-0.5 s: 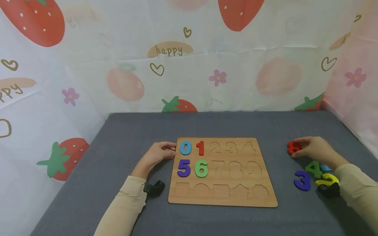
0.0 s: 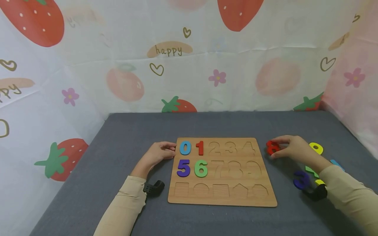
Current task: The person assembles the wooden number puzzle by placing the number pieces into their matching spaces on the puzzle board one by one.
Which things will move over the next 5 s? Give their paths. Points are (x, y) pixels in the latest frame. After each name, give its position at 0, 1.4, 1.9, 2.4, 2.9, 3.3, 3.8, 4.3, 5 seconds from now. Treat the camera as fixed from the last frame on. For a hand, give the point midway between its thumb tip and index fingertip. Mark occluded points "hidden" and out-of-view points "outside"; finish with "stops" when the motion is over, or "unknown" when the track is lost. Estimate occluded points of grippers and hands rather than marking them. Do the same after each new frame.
red wooden number 8: (273, 148) (241, 163) (237, 167) stops
right hand: (262, 146) (233, 160) (228, 164) (227, 165) (227, 164) (245, 150) (270, 142) (286, 141) (298, 140)

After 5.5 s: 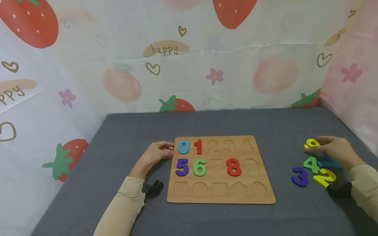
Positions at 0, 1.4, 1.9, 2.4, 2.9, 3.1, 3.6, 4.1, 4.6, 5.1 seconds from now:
yellow wooden number 9: (312, 145) (266, 153) (258, 161) (254, 165) stops
right hand: (300, 140) (256, 150) (249, 158) (245, 162) (244, 164) (244, 164) (256, 148) (287, 147) (315, 148) (326, 155)

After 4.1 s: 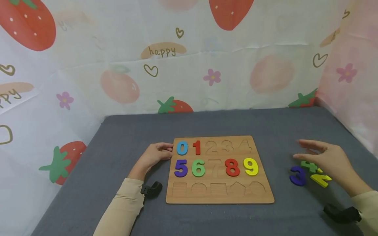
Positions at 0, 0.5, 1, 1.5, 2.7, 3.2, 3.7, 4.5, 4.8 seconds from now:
blue wooden number 7: (328, 161) (328, 161) (327, 160) (323, 158) (318, 155) (292, 143) (256, 148) (225, 159) (219, 164)
right hand: (285, 146) (313, 147) (324, 154) (313, 155) (307, 153) (281, 142) (246, 148) (218, 158) (212, 162)

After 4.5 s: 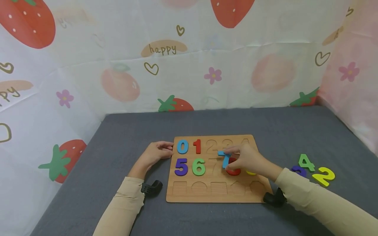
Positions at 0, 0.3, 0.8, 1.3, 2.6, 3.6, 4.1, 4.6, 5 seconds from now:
blue wooden number 7: (226, 158) (219, 163) (215, 165) stops
right hand: (219, 157) (213, 161) (209, 163) (210, 163) (260, 147) (293, 152) (296, 156) (295, 159) (295, 159)

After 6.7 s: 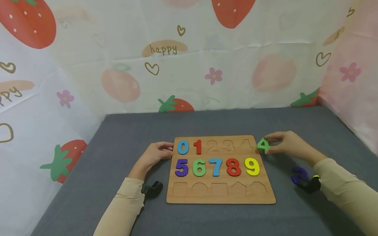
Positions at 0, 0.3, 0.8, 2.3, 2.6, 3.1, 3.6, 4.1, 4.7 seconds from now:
green wooden number 4: (264, 145) (256, 144) (248, 144) stops
purple wooden number 3: (300, 176) (300, 176) (300, 176) (300, 176) (300, 176) (300, 176) (300, 176) (299, 176) (286, 163)
right hand: (256, 143) (248, 142) (241, 141) (259, 140) (272, 147) (282, 159) (287, 166) (288, 171) (273, 160)

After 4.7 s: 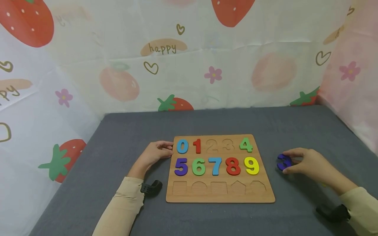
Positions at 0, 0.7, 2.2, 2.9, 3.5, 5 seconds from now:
purple wooden number 3: (285, 163) (250, 146) (229, 145) stops
right hand: (272, 159) (240, 143) (221, 144) (225, 138) (261, 140) (317, 161)

